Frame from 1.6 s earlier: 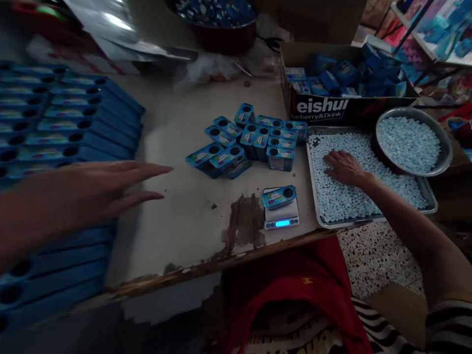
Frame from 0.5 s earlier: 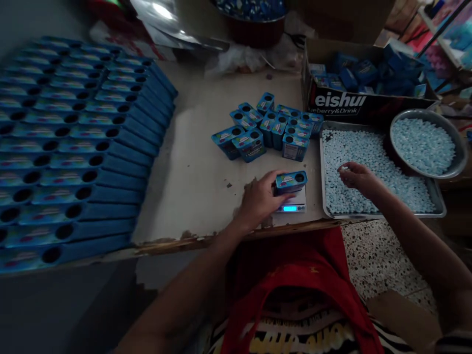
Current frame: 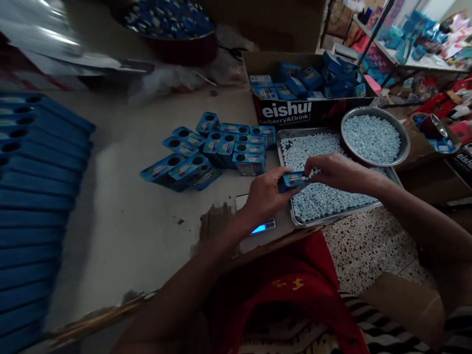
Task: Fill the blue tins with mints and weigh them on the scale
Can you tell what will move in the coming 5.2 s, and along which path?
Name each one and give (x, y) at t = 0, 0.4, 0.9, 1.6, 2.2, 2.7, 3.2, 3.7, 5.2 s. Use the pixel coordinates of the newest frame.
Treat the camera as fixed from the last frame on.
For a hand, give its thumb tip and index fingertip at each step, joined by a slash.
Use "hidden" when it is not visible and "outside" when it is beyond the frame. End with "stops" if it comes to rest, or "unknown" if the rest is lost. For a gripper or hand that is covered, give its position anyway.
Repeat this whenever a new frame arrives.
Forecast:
blue mint tin: (294, 182) (301, 182) (277, 188) (245, 205) (245, 205) (286, 190) (295, 186) (292, 182) (237, 208)
left hand: (300, 189)/(295, 175) (304, 190)/(304, 175) (281, 195)/(275, 181) (222, 224)/(207, 199) (248, 220)/(227, 194) (291, 196)/(284, 182) (303, 191)/(294, 178) (301, 189)/(292, 175) (191, 229)/(166, 209)
right hand: (312, 177)/(307, 178) (321, 177)/(306, 176) (327, 187)/(323, 177) (322, 164)/(328, 170) (315, 148)/(318, 155) (328, 131)/(319, 154) (339, 137)/(330, 157) (332, 142)/(336, 157) (253, 182)/(264, 180)

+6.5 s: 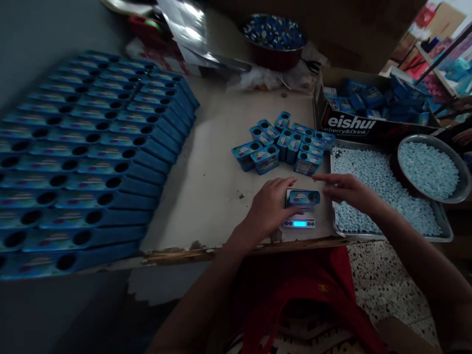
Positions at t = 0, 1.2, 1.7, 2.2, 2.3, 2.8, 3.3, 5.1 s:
blue mint tin: (303, 199) (182, 85) (176, 75) stops
blue mint tin: (265, 158) (320, 193) (304, 203) (302, 200) (302, 200) (302, 200) (308, 193) hidden
left hand: (300, 208)/(300, 180) (191, 71)/(181, 74) unknown
right hand: (321, 188)/(310, 179) (332, 203)/(324, 200) (314, 210)/(307, 207) (349, 203)/(350, 196) (343, 206)/(345, 193) (356, 188)/(356, 192) (378, 182)/(383, 189) (350, 200)/(348, 198)

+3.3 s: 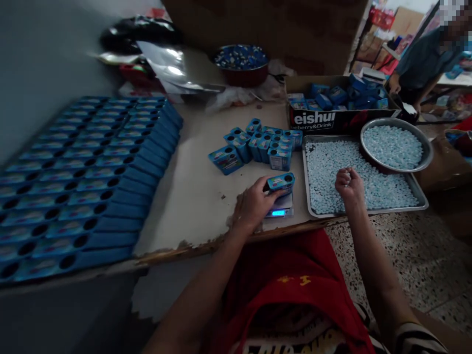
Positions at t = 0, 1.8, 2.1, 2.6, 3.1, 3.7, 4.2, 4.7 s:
right hand: (347, 165)/(352, 170) (327, 186)/(326, 185) (346, 162)/(348, 165) (334, 165)/(337, 167) (288, 172)/(294, 175) (286, 183)/(279, 183) (286, 167)/(288, 167) unknown

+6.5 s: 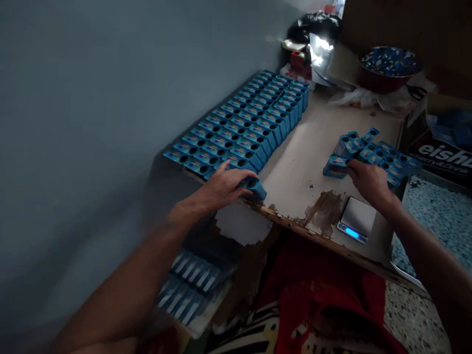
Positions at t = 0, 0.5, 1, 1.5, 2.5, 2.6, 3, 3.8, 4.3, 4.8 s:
blue mint tin: (338, 165) (365, 214) (369, 214) (369, 214) (439, 227) (443, 230) (440, 231) (437, 226) (397, 210) (366, 214)
right hand: (346, 169)/(346, 169) (377, 223)/(375, 219) (421, 265)/(417, 244) (459, 223)/(448, 225) outside outside outside outside (406, 235)/(407, 224) (402, 238)/(401, 238)

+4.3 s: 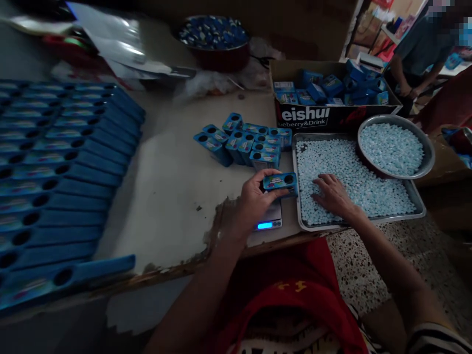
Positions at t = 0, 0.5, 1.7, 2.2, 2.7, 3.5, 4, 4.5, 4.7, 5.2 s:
blue mint tin: (280, 184) (260, 204) (260, 203) (310, 182) (316, 182) (259, 201) stops
left hand: (288, 190)/(280, 175) (263, 214)/(254, 190) (255, 215)/(240, 190) (314, 189)/(311, 176) (319, 189)/(314, 176) (231, 205)/(220, 189) (205, 207)/(190, 195) (239, 213)/(226, 193) (250, 216)/(240, 195) (240, 214)/(231, 196)
right hand: (315, 194)/(313, 183) (314, 198)/(316, 196) (325, 170)/(328, 168) (337, 153)/(336, 152) (364, 154)/(351, 154) (324, 179)/(327, 181) (327, 174)/(332, 176) (314, 157)/(313, 166) (286, 149)/(282, 167) (269, 149)/(269, 168)

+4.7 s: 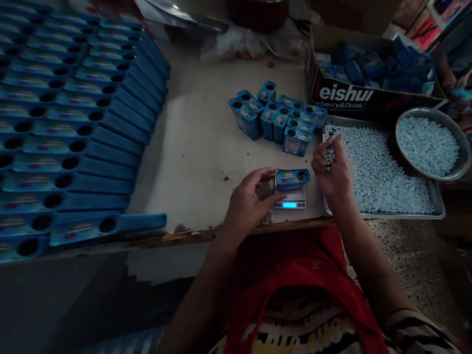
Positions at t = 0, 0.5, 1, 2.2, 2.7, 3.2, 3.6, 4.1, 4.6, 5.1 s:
blue mint tin: (292, 179) (292, 179) (292, 179) (292, 179) (292, 179) (301, 177) (246, 167) (136, 195) (147, 204) (137, 214)
blue mint tin: (296, 142) (296, 142) (296, 142) (296, 142) (296, 142) (292, 143) (303, 154) (298, 184) stops
left hand: (286, 192)/(275, 170) (277, 189)/(267, 169) (270, 181)/(257, 160) (269, 191)/(259, 165) (282, 191)/(276, 162) (296, 189)/(300, 167) (244, 173)/(253, 158) (132, 199)/(152, 180) (160, 208)/(155, 193) (155, 214)/(145, 204)
right hand: (340, 128)/(327, 147) (324, 125)/(313, 146) (349, 160)/(351, 162) (299, 180)/(290, 167) (314, 128)/(315, 130) (279, 139)/(288, 141) (309, 159)/(311, 165) (310, 185)/(309, 190) (346, 169)/(341, 168) (366, 166)/(370, 172)

